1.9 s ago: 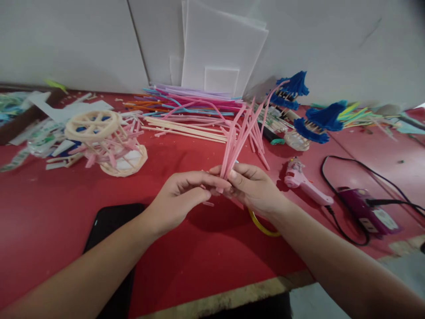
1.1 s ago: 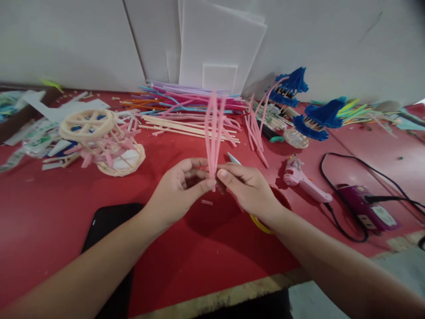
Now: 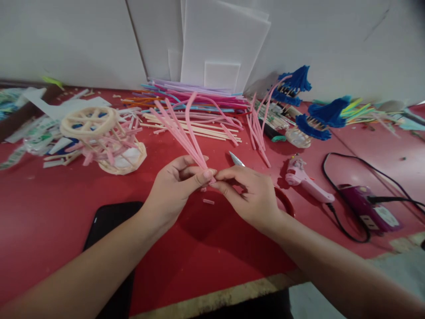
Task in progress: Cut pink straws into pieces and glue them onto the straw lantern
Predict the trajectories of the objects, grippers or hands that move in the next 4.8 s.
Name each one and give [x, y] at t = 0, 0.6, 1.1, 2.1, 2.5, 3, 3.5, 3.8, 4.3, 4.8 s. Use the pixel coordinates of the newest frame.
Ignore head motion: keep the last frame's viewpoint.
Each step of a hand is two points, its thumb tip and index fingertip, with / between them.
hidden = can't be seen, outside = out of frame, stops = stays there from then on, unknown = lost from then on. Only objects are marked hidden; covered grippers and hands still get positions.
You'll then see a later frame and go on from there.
bunch of long pink straws: [187, 142] [169, 136] [187, 138] [188, 141] [197, 143] [200, 146] [190, 139] [195, 137] [198, 137] [203, 143]
short pink straw piece: [209, 201] [209, 201] [216, 178] [214, 182] [214, 185] [217, 188] [215, 185] hidden hidden hidden
left hand: [215, 171]/[202, 165] [204, 160]/[184, 155] [217, 173]/[197, 163] [215, 171]/[200, 156] [216, 174]/[206, 158] [219, 179]/[208, 162] [217, 177]/[205, 165] [220, 175]/[201, 168] [218, 176]/[214, 166] [219, 177]/[215, 166]
right hand: [214, 182]/[213, 185] [212, 203]/[215, 205] [220, 180]/[223, 186] [218, 185]/[215, 183] [217, 186]/[215, 187] [215, 195]/[220, 187] [217, 189]/[213, 198] [212, 186]/[218, 197] [215, 184]/[213, 189] [218, 186]/[215, 186]

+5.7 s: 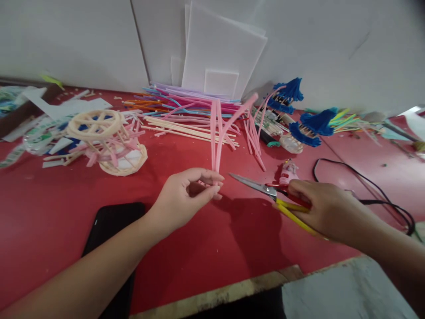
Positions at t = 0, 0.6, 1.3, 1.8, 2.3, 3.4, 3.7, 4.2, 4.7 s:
bunch of long pink straws: [216, 144] [228, 152] [232, 153] [233, 153] [240, 156] [243, 157] [246, 163] [247, 164] [232, 150]
scissors with yellow and red handles: [272, 192] [285, 210] [281, 212] [286, 214] [281, 215] [271, 218] [270, 222] [270, 222] [277, 215]
left hand: [223, 187]/[222, 182] [225, 196]/[225, 193] [224, 201]/[228, 196] [224, 200]/[231, 188] [229, 208]/[238, 193] [231, 214]/[239, 196] [235, 223]/[242, 203] [236, 225]/[244, 205] [230, 206]/[232, 182]
right hand: [275, 206]/[300, 207] [287, 234]/[309, 221] [282, 237]/[313, 218] [291, 239]/[319, 223] [288, 243]/[313, 227] [276, 244]/[292, 236] [274, 249]/[284, 239] [268, 245]/[287, 241] [278, 243]/[297, 227]

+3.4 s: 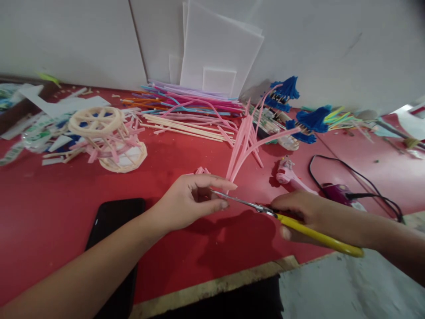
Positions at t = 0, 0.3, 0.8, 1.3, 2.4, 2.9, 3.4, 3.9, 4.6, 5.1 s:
bunch of long pink straws: [240, 152] [243, 158] [244, 159] [229, 146] [193, 126] [198, 133] [179, 128] [185, 130] [237, 149] [204, 147]
scissors with yellow and red handles: [267, 211] [266, 214] [266, 215] [273, 208] [249, 194] stops
short pink straw piece: hidden hidden hidden hidden hidden hidden [210, 200] [212, 209] stops
left hand: [229, 207]/[237, 190] [232, 216]/[240, 196] [234, 218]/[241, 198] [228, 199]/[230, 177] [209, 172]/[205, 149] [212, 176]/[208, 154] [202, 168]/[193, 148] [195, 160]/[197, 150] [215, 183]/[217, 178] [217, 178]/[207, 169]
right hand: [272, 235]/[287, 228] [270, 239]/[279, 230] [264, 236]/[282, 232] [273, 233]/[292, 219] [206, 181]/[200, 161] [207, 185]/[204, 173] [209, 208]/[205, 198] [211, 189]/[209, 188] [219, 170]/[226, 181] [218, 168]/[214, 184]

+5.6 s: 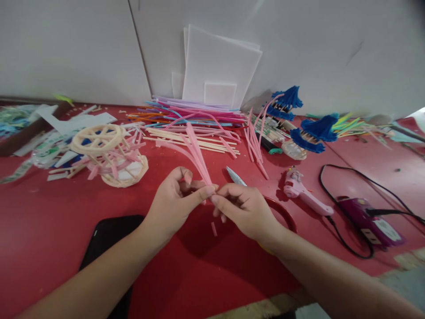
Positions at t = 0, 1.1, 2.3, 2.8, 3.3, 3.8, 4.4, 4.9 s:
bunch of long pink straws: [200, 162] [189, 158] [209, 171] [213, 174] [198, 162] [200, 158] [201, 153] [212, 156]
short pink straw piece: [214, 229] [213, 228] [218, 202] [219, 207] hidden hidden hidden hidden
left hand: [216, 189]/[194, 186] [207, 178]/[185, 175] [218, 195]/[198, 188] [223, 201]/[206, 189] [220, 193]/[199, 190] [218, 195]/[211, 191] [213, 184]/[211, 175] [218, 193]/[221, 183]
right hand: [210, 198]/[213, 207] [213, 240]/[212, 225] [218, 210]/[218, 198] [218, 218]/[218, 204] [220, 196]/[212, 211] [216, 197]/[221, 208] [224, 190]/[228, 192] [283, 220]/[275, 212]

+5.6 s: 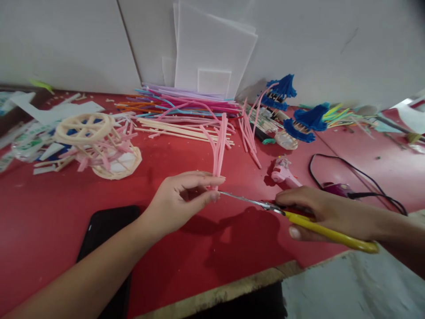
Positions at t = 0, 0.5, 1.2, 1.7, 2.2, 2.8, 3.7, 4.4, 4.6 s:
bunch of long pink straws: [218, 155] [230, 162] [236, 163] [232, 154] [188, 132] [193, 135] [191, 141] [208, 155] [209, 155]
scissors with yellow and red handles: [272, 207] [266, 209] [266, 213] [266, 211] [237, 183] [232, 186] stops
left hand: [220, 195]/[225, 183] [222, 205]/[232, 190] [226, 210]/[239, 197] [224, 205]/[229, 185] [207, 174]/[200, 154] [208, 177]/[202, 159] [204, 173]/[196, 161] [206, 169]/[210, 169] [207, 169]/[211, 169]
right hand: [279, 234]/[288, 225] [273, 234]/[289, 225] [267, 237]/[288, 228] [259, 225]/[289, 222] [250, 202]/[249, 191] [203, 185]/[198, 175] [214, 169]/[215, 170] [215, 174]/[215, 175] [216, 174]/[216, 174]

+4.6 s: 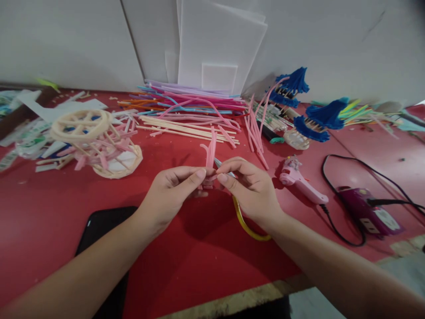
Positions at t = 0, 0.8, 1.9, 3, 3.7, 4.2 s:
bunch of long pink straws: [211, 154] [210, 151] [217, 159] [197, 154] stops
left hand: [209, 170]/[213, 170] [215, 181]/[206, 177] [222, 192]/[200, 182] [214, 178]/[205, 175] [213, 180]/[210, 173] [214, 181]/[211, 175]
right hand: [218, 175]/[218, 176] [215, 179]/[219, 179] [212, 186]/[213, 193] [209, 186]/[211, 196] [206, 191]/[211, 195] [206, 189]/[215, 195]

